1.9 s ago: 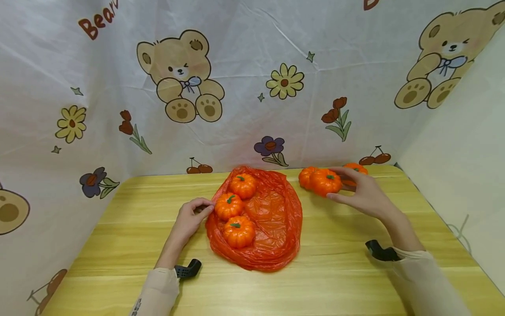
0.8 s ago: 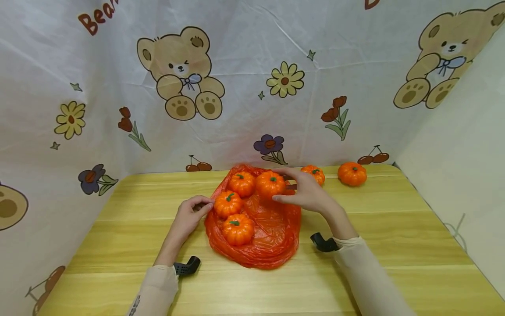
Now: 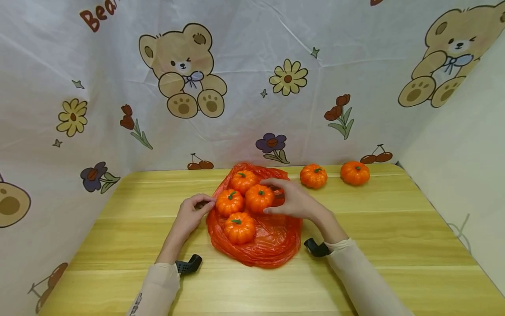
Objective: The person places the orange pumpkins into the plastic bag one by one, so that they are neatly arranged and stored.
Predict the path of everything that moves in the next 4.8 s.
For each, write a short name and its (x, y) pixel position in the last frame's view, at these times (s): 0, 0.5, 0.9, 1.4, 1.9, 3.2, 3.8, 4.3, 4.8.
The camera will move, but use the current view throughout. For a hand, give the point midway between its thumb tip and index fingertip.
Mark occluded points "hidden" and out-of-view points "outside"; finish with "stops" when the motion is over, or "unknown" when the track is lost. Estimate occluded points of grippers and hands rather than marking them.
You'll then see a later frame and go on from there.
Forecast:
right hand: (265, 199) (264, 202) (265, 199) (270, 189) (286, 176) (319, 172) (318, 177) (320, 171) (309, 171)

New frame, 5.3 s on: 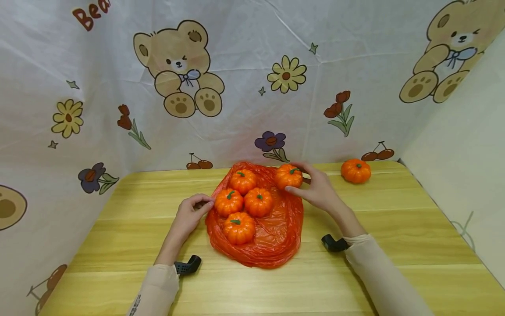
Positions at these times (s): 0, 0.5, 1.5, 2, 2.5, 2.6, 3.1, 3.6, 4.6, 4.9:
small orange pumpkin: (288, 177) (282, 184) stops
right hand: (291, 176) (284, 182) (287, 181) (303, 169) (332, 159) (338, 158) (365, 155) (375, 158) (353, 172) (351, 173)

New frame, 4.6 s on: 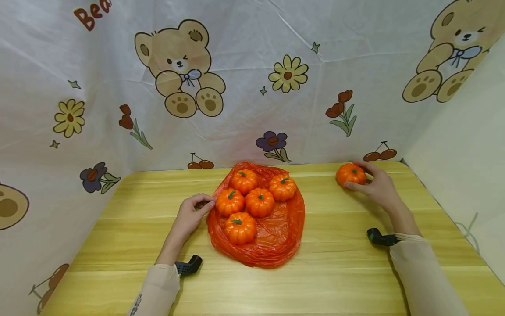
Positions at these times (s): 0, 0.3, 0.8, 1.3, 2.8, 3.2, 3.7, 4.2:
small orange pumpkin: (351, 176) (351, 177) (346, 174) (333, 186) (288, 219) (283, 223) (279, 225) (279, 225)
right hand: (355, 173) (353, 173) (349, 171) (334, 184) (290, 218) (283, 223) (279, 224) (287, 208)

